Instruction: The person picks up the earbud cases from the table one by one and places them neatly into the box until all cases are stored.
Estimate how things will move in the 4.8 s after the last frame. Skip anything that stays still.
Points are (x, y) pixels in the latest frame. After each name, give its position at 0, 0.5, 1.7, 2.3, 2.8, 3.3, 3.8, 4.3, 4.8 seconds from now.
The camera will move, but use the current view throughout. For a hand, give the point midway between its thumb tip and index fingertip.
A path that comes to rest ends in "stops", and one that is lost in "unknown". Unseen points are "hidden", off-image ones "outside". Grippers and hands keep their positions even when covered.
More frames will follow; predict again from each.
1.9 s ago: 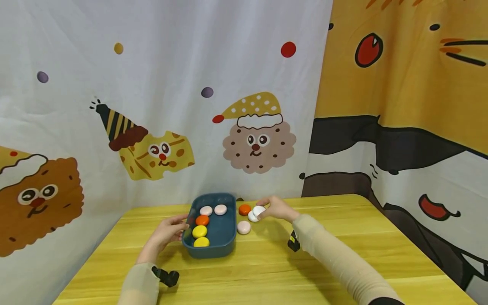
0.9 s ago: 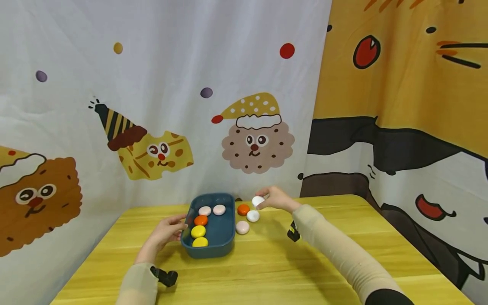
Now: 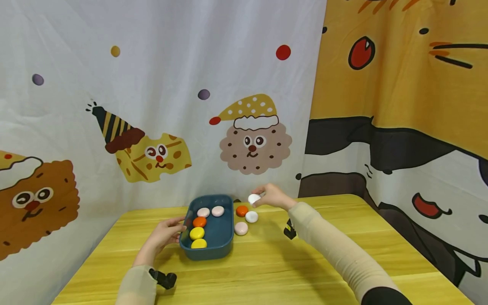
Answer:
white round earbud case: (254, 199) (247, 199) (226, 203) (221, 201) (215, 203) (211, 203) (212, 205) (212, 207) (213, 220)
right hand: (253, 200) (246, 200) (225, 205) (220, 202) (214, 204) (210, 204) (211, 207) (210, 209) (211, 211)

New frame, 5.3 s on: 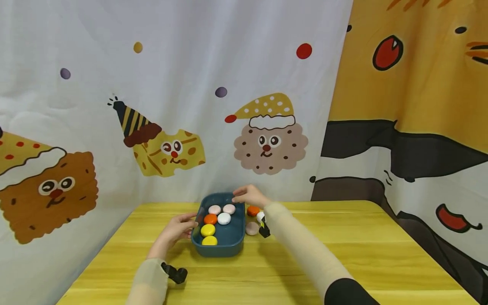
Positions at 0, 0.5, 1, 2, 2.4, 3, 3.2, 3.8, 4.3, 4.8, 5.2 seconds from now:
pale pink round earbud case: (252, 228) (252, 228) (252, 228) (252, 229) (252, 229) (253, 229) (253, 229) (257, 227) (263, 221) (268, 215) (270, 208)
right hand: (234, 198) (251, 206) (255, 221) (251, 228) (251, 229) (251, 229) (251, 229) (255, 227) (262, 223) (267, 215) (270, 209)

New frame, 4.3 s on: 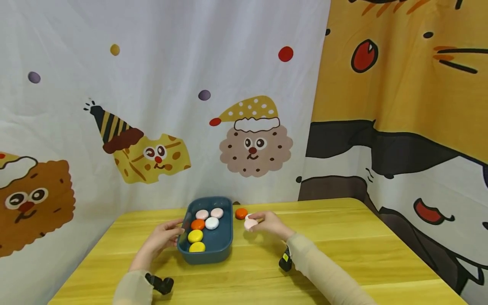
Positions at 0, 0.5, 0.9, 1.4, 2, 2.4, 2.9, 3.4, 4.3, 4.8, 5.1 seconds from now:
pale pink round earbud case: (251, 224) (255, 217) (258, 210) (259, 203) (257, 202) (254, 202) (248, 200) (243, 203) (231, 206) (229, 207) (228, 207)
right hand: (250, 225) (255, 217) (257, 211) (257, 204) (256, 204) (253, 202) (247, 201) (241, 204) (229, 206) (226, 207) (224, 208)

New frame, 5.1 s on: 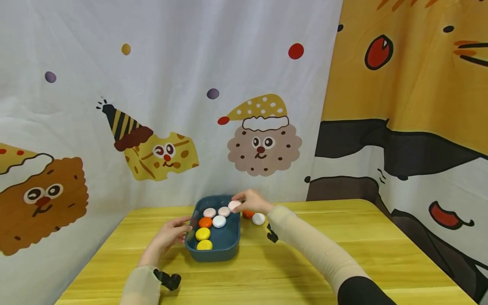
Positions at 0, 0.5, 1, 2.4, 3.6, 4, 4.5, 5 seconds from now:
pale pink round earbud case: (235, 206) (232, 207) (229, 214) (232, 222) stops
white round earbud case: (258, 219) (258, 219) (258, 219) (258, 219) (258, 220) (259, 220) (258, 217) (263, 209)
right hand: (232, 207) (230, 207) (229, 208) (257, 214) (255, 221) (255, 221) (256, 217) (261, 209)

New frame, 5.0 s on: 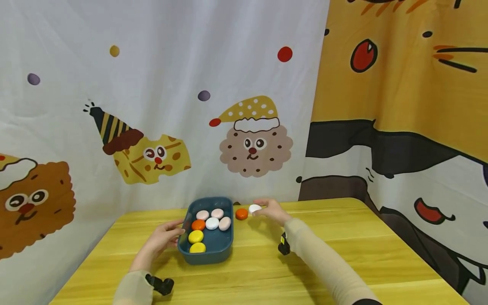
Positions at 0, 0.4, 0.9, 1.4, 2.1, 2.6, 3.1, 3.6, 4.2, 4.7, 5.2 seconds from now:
white round earbud case: (255, 209) (254, 204) (253, 199) (252, 196) (252, 193) (247, 191) (242, 191) (235, 195) (223, 199) (215, 204) (214, 211)
right hand: (253, 210) (253, 204) (251, 199) (250, 196) (250, 193) (245, 191) (240, 191) (232, 196) (220, 199) (213, 206) (210, 212)

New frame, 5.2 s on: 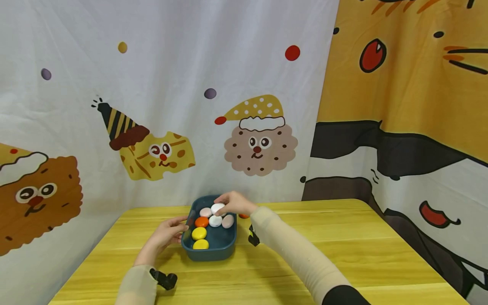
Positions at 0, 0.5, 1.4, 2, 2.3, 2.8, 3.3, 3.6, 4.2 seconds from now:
white round earbud case: (218, 208) (216, 215) (214, 235) stops
right hand: (214, 210) (213, 217) (213, 217) (224, 223) (225, 223) (225, 210) (242, 199) (244, 205) (242, 209)

